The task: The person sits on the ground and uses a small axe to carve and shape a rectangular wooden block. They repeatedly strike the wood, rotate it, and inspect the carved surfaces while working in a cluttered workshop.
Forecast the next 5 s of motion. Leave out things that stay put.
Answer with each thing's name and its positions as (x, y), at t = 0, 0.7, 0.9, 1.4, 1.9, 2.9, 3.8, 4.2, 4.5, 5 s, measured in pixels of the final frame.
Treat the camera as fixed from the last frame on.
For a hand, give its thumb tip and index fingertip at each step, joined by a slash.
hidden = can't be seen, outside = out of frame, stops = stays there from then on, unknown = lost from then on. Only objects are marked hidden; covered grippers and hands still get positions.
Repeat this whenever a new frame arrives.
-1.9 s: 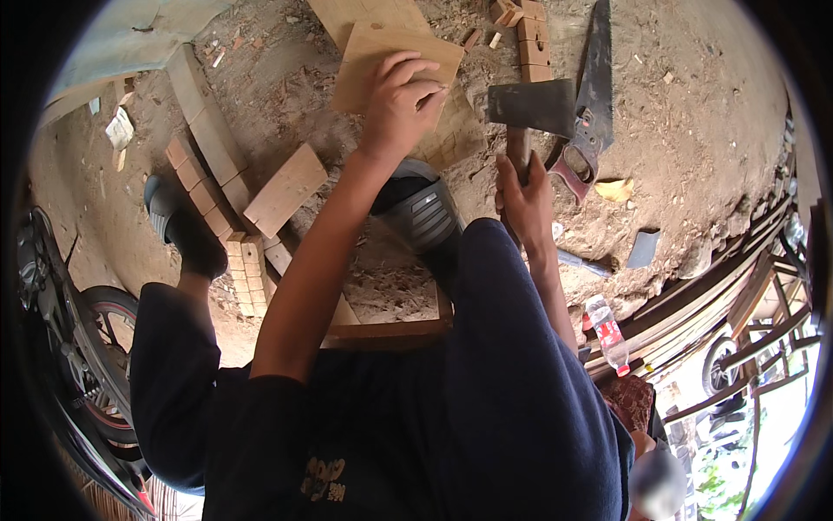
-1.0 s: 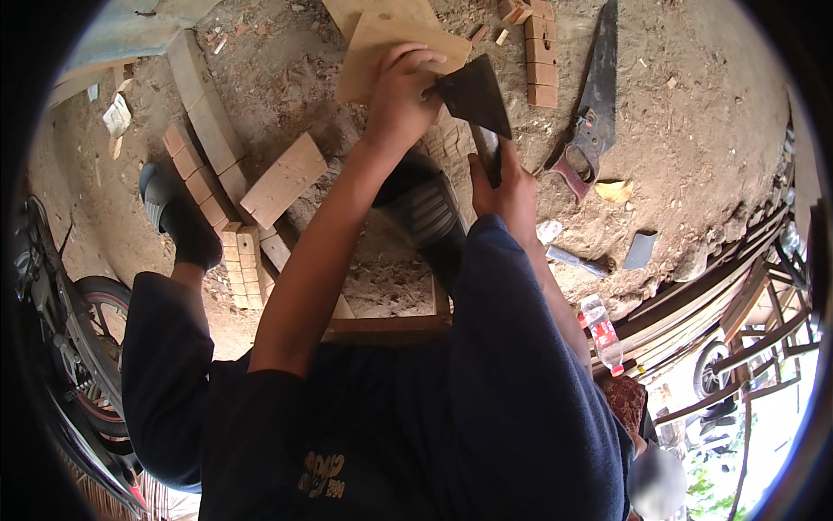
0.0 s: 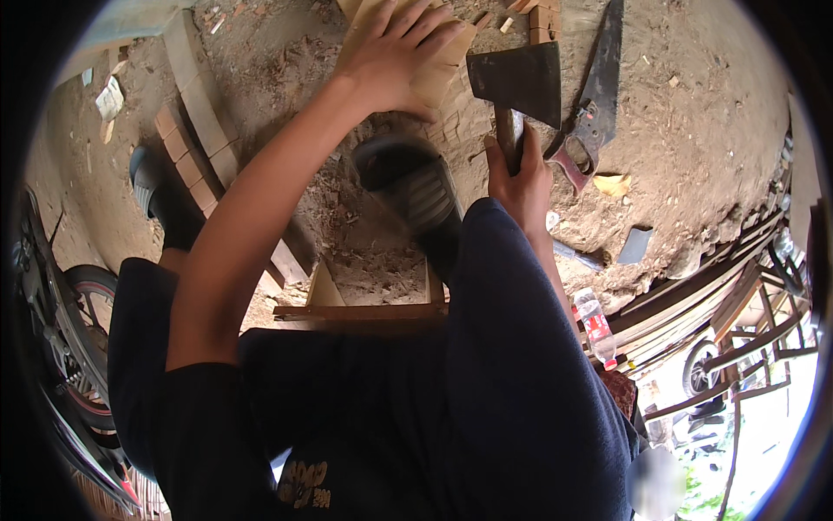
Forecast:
small axe with wooden handle: (512, 96) (486, 87) (514, 85) (505, 82) (492, 81) (529, 97) (524, 91) (526, 96) (521, 93) (520, 87)
left hand: (439, 84)/(458, 18) (442, 105)/(452, 18) (442, 106)/(455, 18) (443, 105)/(456, 17) (443, 106)/(452, 17) (436, 72)/(439, 63) (456, 61)/(445, 48) (448, 55)/(464, 11) (445, 55)/(458, 9) (454, 51)/(453, 5)
right hand: (490, 144)/(519, 118) (480, 130)/(497, 103) (483, 128)/(519, 98) (485, 129)/(505, 100) (484, 131)/(501, 100) (507, 142)/(535, 114) (503, 136)/(534, 100) (506, 142)/(535, 112) (501, 140)/(529, 108) (503, 136)/(532, 103)

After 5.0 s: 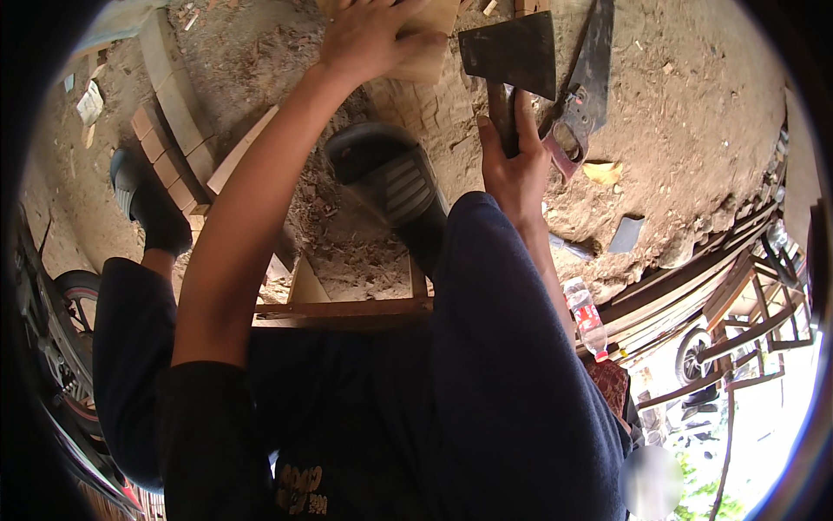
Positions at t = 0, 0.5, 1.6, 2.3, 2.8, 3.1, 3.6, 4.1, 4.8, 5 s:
small axe with wooden handle: (504, 70) (503, 65) (461, 51) (456, 49) (465, 42) (461, 41) (476, 67) (397, 101) (385, 76) (369, 81)
wide rectangular wooden board: (397, 29) (386, 37) (370, 49) (374, 49) (376, 50) (374, 48) (384, 49) (370, 46) (382, 35) (384, 32)
left hand: (434, 35)/outside (428, 79)/outside (440, 86)/outside (437, 85)/outside (436, 77)/outside (437, 87)/outside (441, 82)/outside (426, 69)/outside (416, 75)/(385, 1) (429, 73)/outside
right hand: (485, 121)/(517, 87) (485, 115)/(517, 79) (459, 104)/(477, 66) (461, 102)/(477, 60) (463, 100)/(484, 56) (467, 103)/(482, 57) (477, 113)/(483, 65) (435, 151)/(431, 105) (429, 137)/(422, 85) (425, 135)/(415, 86)

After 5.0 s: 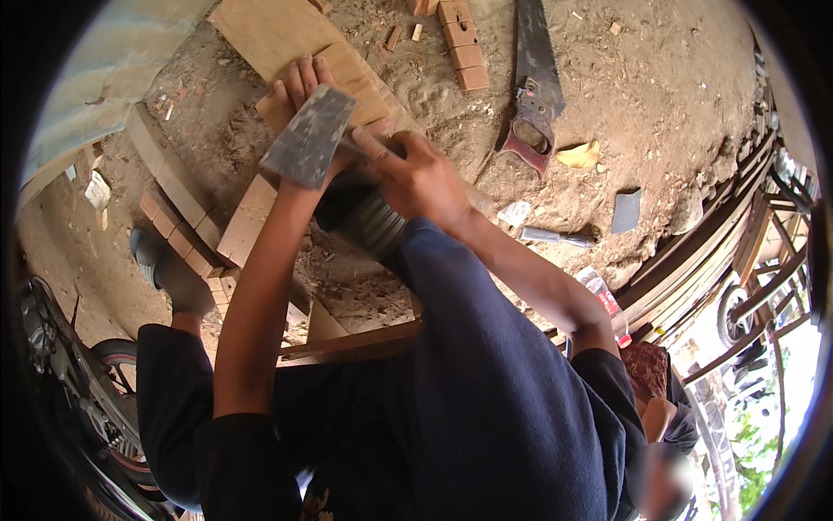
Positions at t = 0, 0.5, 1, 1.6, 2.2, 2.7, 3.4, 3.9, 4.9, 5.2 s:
small axe with wooden handle: (323, 138) (334, 120) (338, 123) (356, 102) (404, 92) (402, 91) (432, 91) (450, 100) (432, 88) (446, 76)
wide rectangular wooden board: (328, 89) (325, 89) (331, 87) (321, 100) (308, 96) (311, 101) (322, 106) (326, 112) (334, 108) (334, 105)
left hand: (379, 112)/(322, 58) (369, 107)/(323, 59) (367, 108)/(325, 60) (371, 125)/(340, 68) (358, 131)/(334, 71) (355, 127)/(334, 76) (369, 130)/(337, 57) (381, 121)/(331, 48) (354, 97)/(332, 45) (361, 103)/(336, 46)
right hand: (386, 171)/(361, 131) (381, 161)/(366, 122) (383, 159)/(373, 120) (389, 150)/(392, 105) (428, 154)/(430, 107) (422, 149)/(427, 106) (428, 146)/(440, 118) (431, 151)/(453, 122) (427, 129)/(422, 88) (441, 122)/(443, 83)

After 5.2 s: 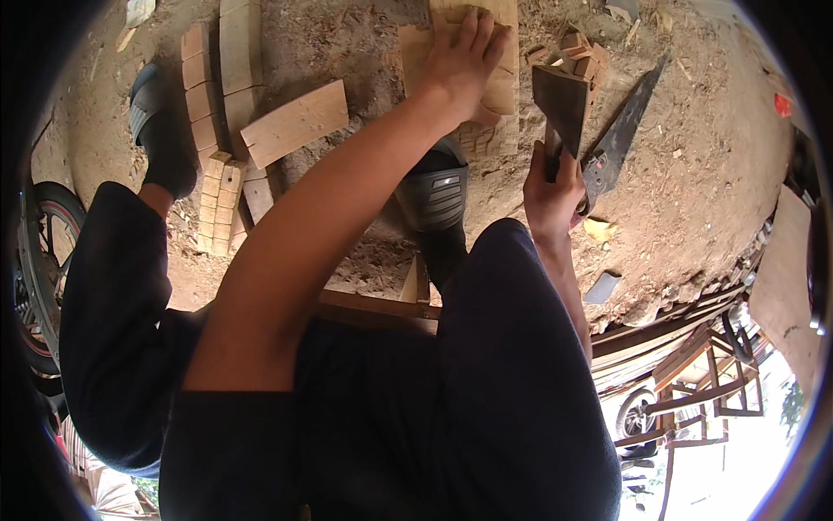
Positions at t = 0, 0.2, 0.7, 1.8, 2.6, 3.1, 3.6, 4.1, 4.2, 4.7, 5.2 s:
small axe with wooden handle: (560, 115) (561, 123) (545, 146) hidden (509, 200) stops
wide rectangular wooden board: (456, 70) (452, 71) (411, 74) (284, 148) (328, 58) (501, 72) (497, 67) (464, 46) (428, 62) (430, 85) (446, 105)
narrow notched wooden block: (295, 124) (295, 124) (295, 124) (295, 124) (295, 124) (309, 115) (314, 92) (363, 61) (349, 51) (372, 54) (387, 97)
left hand: (477, 85)/(499, 27) (482, 113)/(497, 30) outside/(475, 29) (232, 70)/outside (265, 43)/outside (319, 128)/(304, 86) (325, 67)/(328, 65) (334, 39)/(348, 46) (331, 44)/(346, 37) (407, 92)/(375, 21) (416, 124)/(414, 42)
right hand: (538, 147)/(565, 121) (535, 155)/(553, 144) (539, 173)/(544, 165) (326, 206)/(321, 155) (390, 45)/(389, 24) (505, 79)/(555, 52) (454, 89)/(528, 59) (456, 110)/(493, 29) (442, 131)/(454, 36) (457, 154)/(441, 64) (477, 170)/(452, 86)

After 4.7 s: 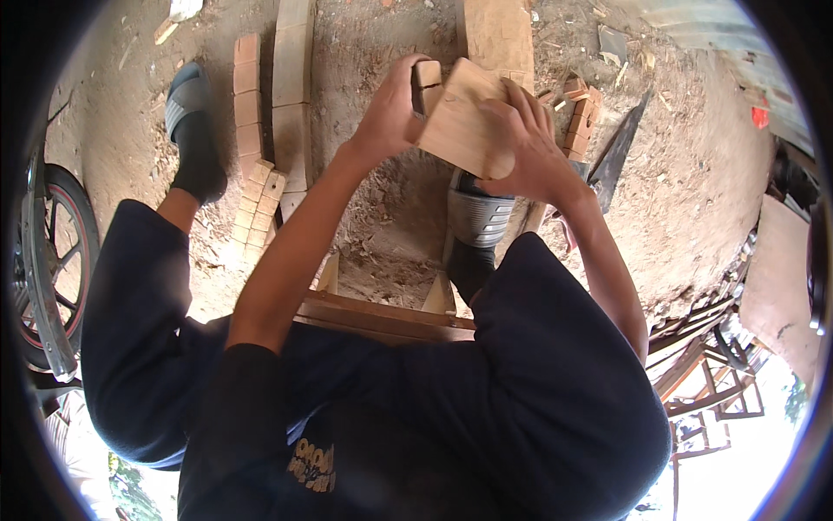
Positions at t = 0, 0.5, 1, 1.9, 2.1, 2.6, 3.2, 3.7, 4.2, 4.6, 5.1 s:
wide rectangular wooden board: (470, 119) (483, 136) (479, 139) (477, 131) (479, 134) (473, 125) (475, 120) (471, 120) (472, 121) (471, 122) (482, 120)
narrow notched wooden block: (428, 86) (440, 124) (432, 123) (418, 122) (428, 132) (424, 131) (423, 132) (423, 134) hidden hidden hidden
left hand: (448, 123)/(428, 58) (455, 151)/(462, 81) (465, 127)/(467, 63) (442, 82)/(453, 76) (492, 97)/(466, 115) (468, 102)/(472, 105) (459, 89)/(464, 101) (466, 93)/(472, 98) (461, 91)/(467, 103) (460, 91)/(465, 105) (455, 93)/(454, 106)
right hand: (487, 179)/(482, 101) (503, 193)/(493, 120) (495, 193)/(477, 119) (497, 190)/(472, 117) (498, 190)/(470, 118) (509, 176)/(464, 114) (514, 165)/(463, 108) (511, 162)/(464, 113) (508, 159)/(460, 114) (505, 166)/(464, 113) (590, 193)/(607, 190)

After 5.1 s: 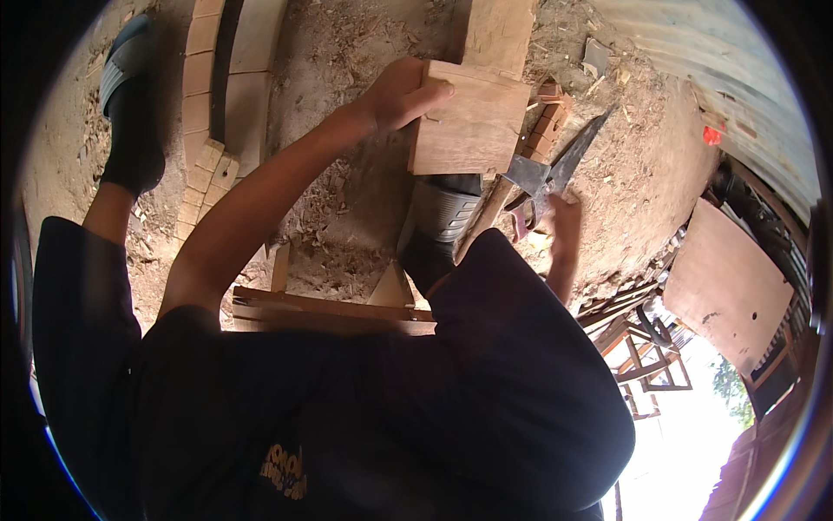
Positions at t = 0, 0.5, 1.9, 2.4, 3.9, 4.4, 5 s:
small axe with wooden handle: (521, 177) (520, 174) (506, 166) (511, 163) (529, 184) stops
wide rectangular wooden board: (467, 120) (461, 117) (466, 105) (465, 95) (433, 52) stops
left hand: (448, 88)/(438, 98) (434, 86)/(430, 96) (445, 88)/(439, 95) (443, 84)/(439, 95) (413, 113)/(404, 61) (402, 110)/(419, 84) (400, 106)/(408, 86)
right hand: (547, 193)/(561, 190) (497, 186)/(491, 186) (486, 198)/(480, 184) (492, 191)/(483, 171) (449, 95)/(436, 92) (449, 96)/(433, 85) (447, 99)/(433, 85)

